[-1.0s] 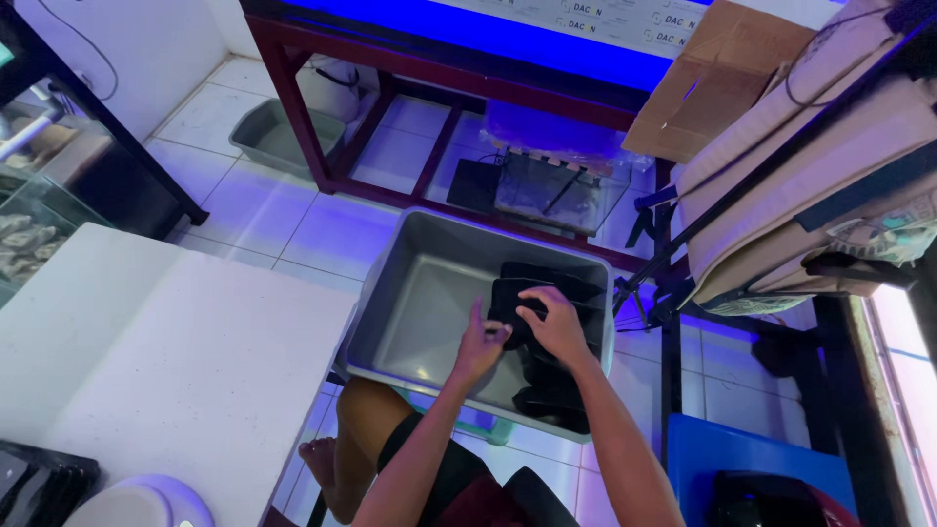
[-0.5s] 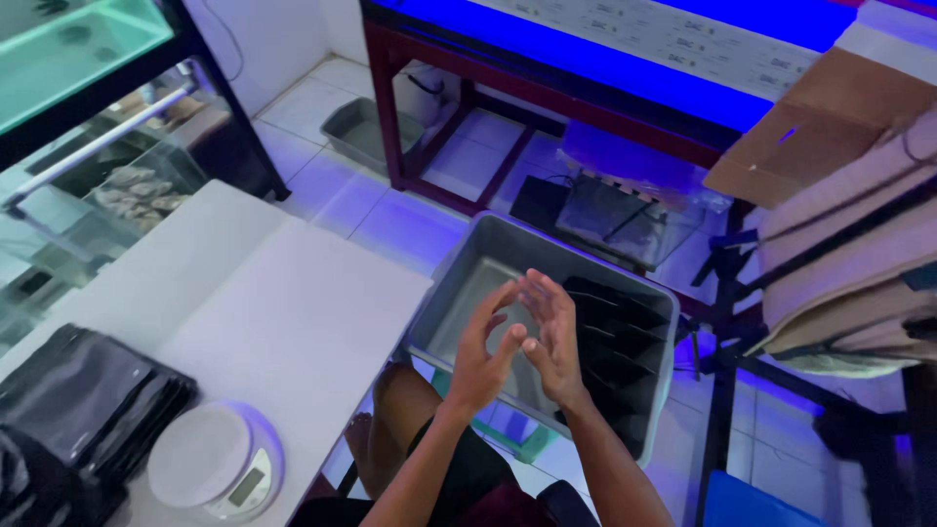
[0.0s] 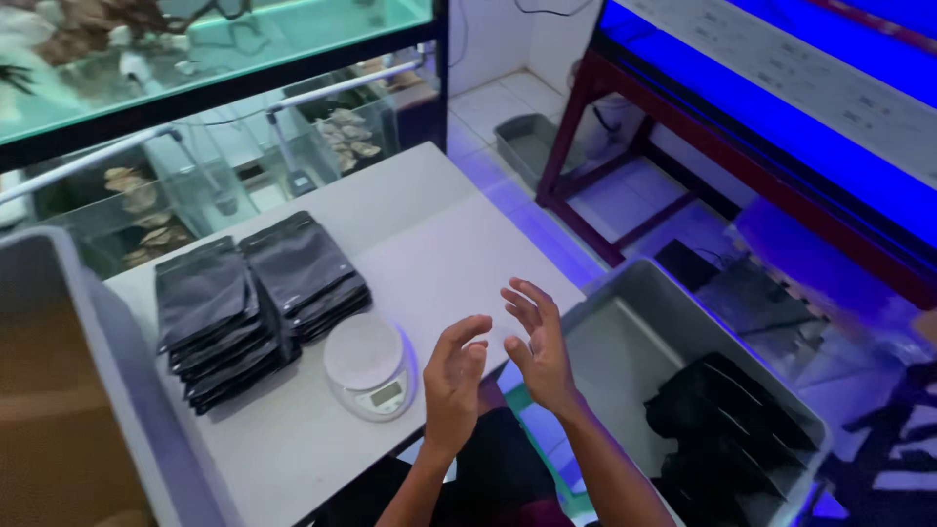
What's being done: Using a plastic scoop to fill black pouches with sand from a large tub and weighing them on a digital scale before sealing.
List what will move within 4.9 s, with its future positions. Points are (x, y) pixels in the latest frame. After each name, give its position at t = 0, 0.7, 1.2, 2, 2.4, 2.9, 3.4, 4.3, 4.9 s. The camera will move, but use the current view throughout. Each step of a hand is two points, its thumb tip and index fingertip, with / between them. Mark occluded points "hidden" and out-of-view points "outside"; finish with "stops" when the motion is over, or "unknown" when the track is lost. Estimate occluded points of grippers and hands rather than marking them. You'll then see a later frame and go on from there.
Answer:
black stand-up pouch: (294, 261) (294, 261) (286, 268) (368, 301) (298, 330) (263, 385) (264, 366) (259, 383) (333, 327)
left hand: (479, 344)/(485, 320) (330, 379)/(336, 373) (316, 378)/(321, 370) (328, 356)/(325, 343) (340, 369)/(323, 335) (335, 375)/(323, 346) (346, 375)/(312, 353) (343, 362)/(306, 338) (289, 358)/(229, 339)
right hand: (509, 339)/(519, 286) (315, 296)/(301, 275) (310, 267)/(315, 268) (406, 265)/(404, 232) (341, 391)/(326, 333) (352, 391)/(337, 335) (359, 373)/(346, 354) (366, 366)/(345, 354) (399, 370)/(381, 323)

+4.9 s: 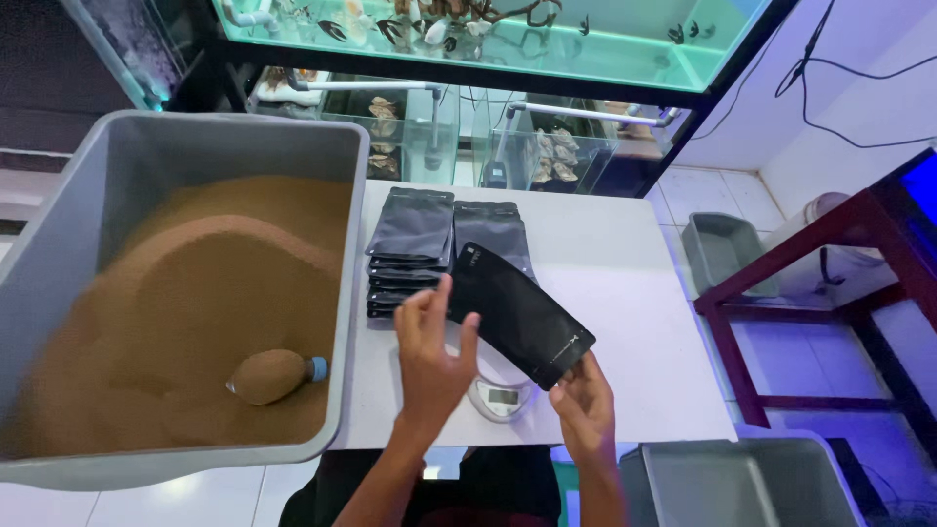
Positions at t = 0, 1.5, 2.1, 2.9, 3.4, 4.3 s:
black stand-up pouch: (517, 315) (528, 328) (526, 351) (524, 348) (506, 336) (155, 334)
left hand: (473, 317)/(446, 276) (453, 322)/(463, 314) (439, 314)/(454, 322) (507, 388)/(483, 301) (521, 381)/(491, 284) (190, 341)/(100, 292)
right hand: (553, 387)/(555, 336) (572, 384)/(573, 352) (577, 376)/(591, 406) (550, 384)/(570, 388) (529, 382)/(558, 304) (289, 331)/(279, 313)

